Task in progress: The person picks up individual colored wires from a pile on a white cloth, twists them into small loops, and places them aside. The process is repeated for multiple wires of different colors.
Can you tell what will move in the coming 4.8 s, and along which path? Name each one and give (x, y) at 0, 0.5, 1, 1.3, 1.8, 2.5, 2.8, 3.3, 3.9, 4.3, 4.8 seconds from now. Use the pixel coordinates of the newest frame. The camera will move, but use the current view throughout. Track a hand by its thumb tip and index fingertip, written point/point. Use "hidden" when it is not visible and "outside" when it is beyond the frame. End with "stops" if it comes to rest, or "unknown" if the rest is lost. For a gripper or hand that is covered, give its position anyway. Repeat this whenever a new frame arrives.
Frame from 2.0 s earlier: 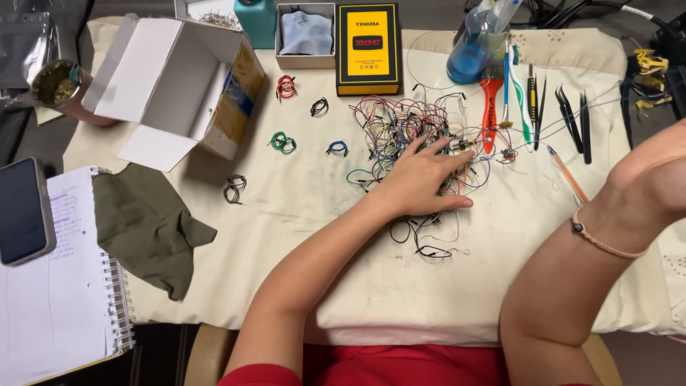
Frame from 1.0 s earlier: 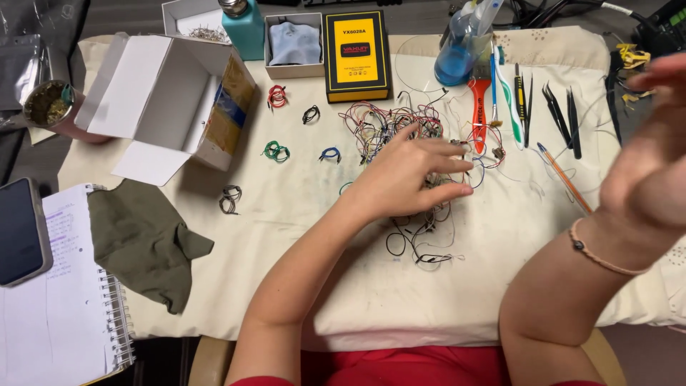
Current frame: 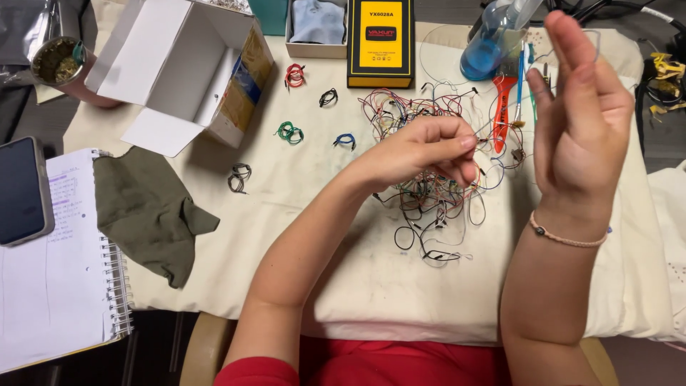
thin blue wire: (547, 56) (602, 76) (597, 127) (589, 136) (602, 147) (525, 125) (472, 120) (450, 108) (475, 121) (460, 142) (460, 117)
left hand: (472, 143)/(468, 159) (448, 127)/(456, 117) (428, 95)/(439, 82) (434, 97)/(462, 122) (446, 138)/(452, 128) (469, 140)/(445, 160) (459, 106)/(456, 129) (440, 94)/(458, 110) (454, 128)/(449, 129) (458, 150)/(461, 163) (454, 129)/(462, 145)
right hand: (583, 63)/(564, 27) outside/(672, 19) outside/(674, 94) outside/(681, 64) outside outside (491, 126)/(483, 139) (466, 108)/(454, 127) (499, 116)/(486, 130) (484, 106)/(472, 120) (471, 114)/(461, 124)

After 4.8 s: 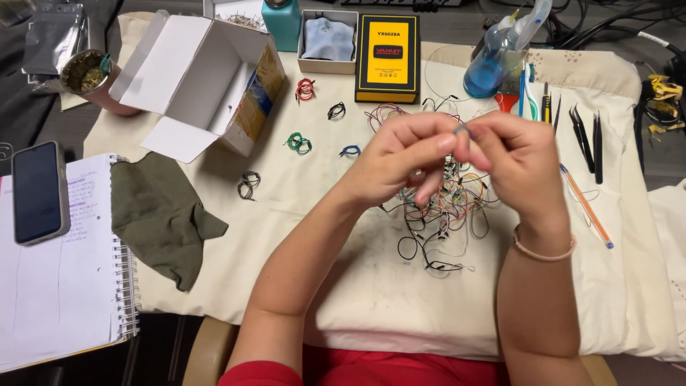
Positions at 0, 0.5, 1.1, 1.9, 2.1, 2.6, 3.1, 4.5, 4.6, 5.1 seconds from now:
thin blue wire: (461, 130) (458, 134) (459, 154) (418, 91) (420, 90) (439, 143) (442, 164) (444, 107) (451, 110) (475, 152)
left hand: (455, 141)/(462, 156) (444, 136)/(444, 137) (448, 155)/(439, 177) (424, 103)/(440, 95) (428, 101)/(441, 86) (438, 140)/(430, 165) (440, 159)/(444, 190) (447, 116)/(457, 119) (454, 125)/(451, 136) (468, 157)/(462, 187)
right hand: (472, 127)/(462, 136) (472, 148)/(469, 147) (478, 135)/(478, 132) (435, 147)/(430, 135) (435, 147)/(425, 135) (449, 147)/(441, 144) (449, 146)/(445, 141) (445, 162)/(448, 165) (451, 162)/(447, 162) (503, 147)/(496, 142)

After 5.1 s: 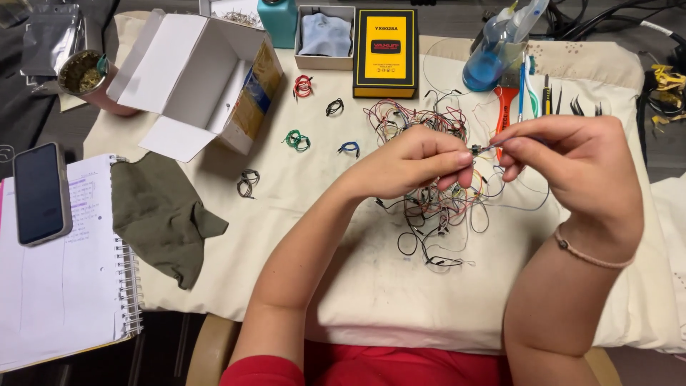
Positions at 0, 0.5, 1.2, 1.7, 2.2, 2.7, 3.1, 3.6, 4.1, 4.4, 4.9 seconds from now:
thin blue wire: (476, 150) (439, 89) (456, 148) (439, 122) (434, 92) (456, 138) (448, 143) (441, 143) (426, 73) (418, 85) (418, 99)
left hand: (469, 155)/(464, 185) (437, 104)/(460, 78) (454, 146)/(469, 168) (435, 130)/(440, 142) (428, 102)/(455, 83) (451, 135)/(436, 164) (416, 119)/(463, 138) (435, 153)/(418, 167) (416, 95)/(445, 57) (412, 113)/(422, 89) (419, 111)/(403, 131)
right hand: (504, 145)/(497, 139) (442, 157)/(453, 160) (472, 130)/(463, 127) (479, 146)/(471, 143) (436, 130)/(429, 143) (467, 147)/(467, 152) (442, 131)/(425, 142) (458, 143)/(456, 142) (438, 119)/(426, 125) (449, 136)/(431, 131) (481, 97)/(494, 104)

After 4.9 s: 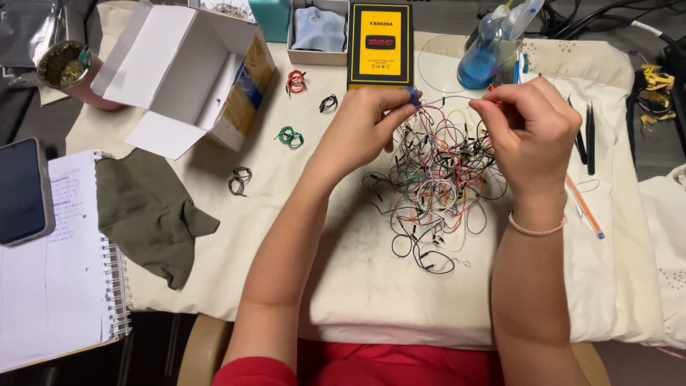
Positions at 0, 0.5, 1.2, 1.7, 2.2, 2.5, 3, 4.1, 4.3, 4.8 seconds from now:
thin blue wire: (414, 98) (410, 117) (415, 78) (377, 63) (419, 90) (443, 116) (443, 101) (430, 169) (438, 147) (433, 130)
left hand: (414, 110)/(398, 130) (407, 127)/(391, 148) (369, 71)/(369, 102) (332, 56)/(334, 88) (407, 87)/(414, 115) (438, 112)/(452, 133) (446, 113)/(423, 142) (431, 183)/(436, 181) (448, 158)/(444, 156) (425, 115)/(432, 136)
right hand: (476, 96)/(489, 103) (477, 134)/(476, 121) (492, 119)/(484, 113) (527, 116)/(502, 108) (562, 94)/(569, 54) (448, 122)/(438, 112) (429, 162)/(444, 173) (437, 167)/(439, 154) (450, 146)/(452, 134) (432, 127)/(435, 118)

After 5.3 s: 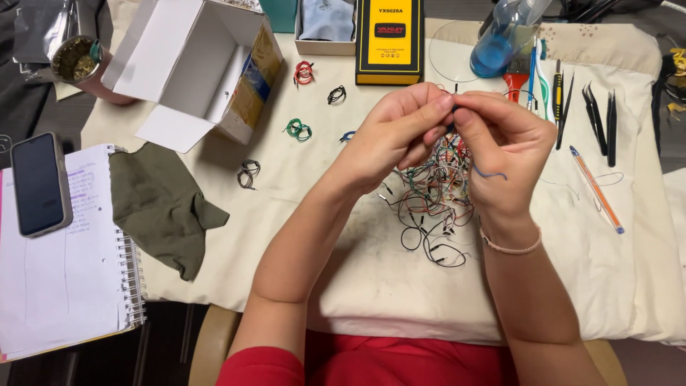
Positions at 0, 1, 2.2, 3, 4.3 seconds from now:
thin blue wire: (452, 116) (458, 119) (452, 93) (454, 116) (433, 111)
left hand: (448, 102)/(443, 123) (452, 118)/(451, 115) (443, 89)/(445, 83) (449, 116)/(450, 119) (431, 106)/(423, 115)
right hand: (455, 110)/(457, 102) (459, 112)/(462, 110) (462, 98)/(468, 85) (460, 127)/(466, 97) (475, 95)/(469, 91)

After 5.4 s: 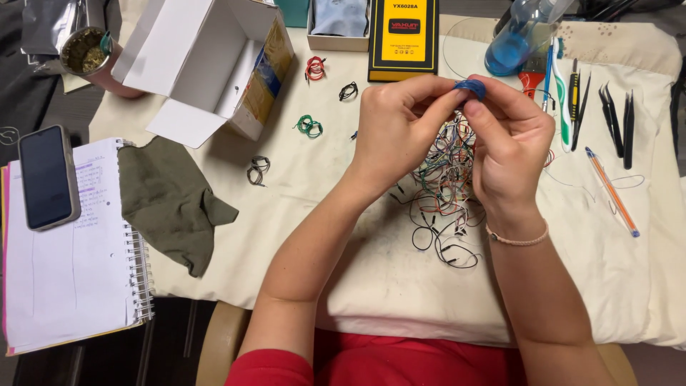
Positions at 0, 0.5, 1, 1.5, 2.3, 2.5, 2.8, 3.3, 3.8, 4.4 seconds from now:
thin blue wire: (469, 90) (468, 91) (462, 87) (467, 90) (487, 109) (484, 111) (466, 98) (478, 99) stops
left hand: (456, 93)/(463, 89) (458, 95)/(462, 94) (454, 92)/(449, 97) (465, 99)/(455, 110) (480, 110)/(487, 97) (477, 109)/(484, 98) (459, 93)/(458, 97) (472, 101)/(465, 101) (468, 98)/(461, 95) (470, 101)/(466, 94)
right hand: (470, 104)/(479, 79) (477, 91)/(497, 80) (467, 85)/(465, 98) (485, 96)/(486, 113) (521, 79)/(522, 78) (488, 85)/(492, 76) (506, 86)/(506, 68) (487, 98)/(512, 82) (483, 98)/(479, 86) (490, 100)/(472, 97)

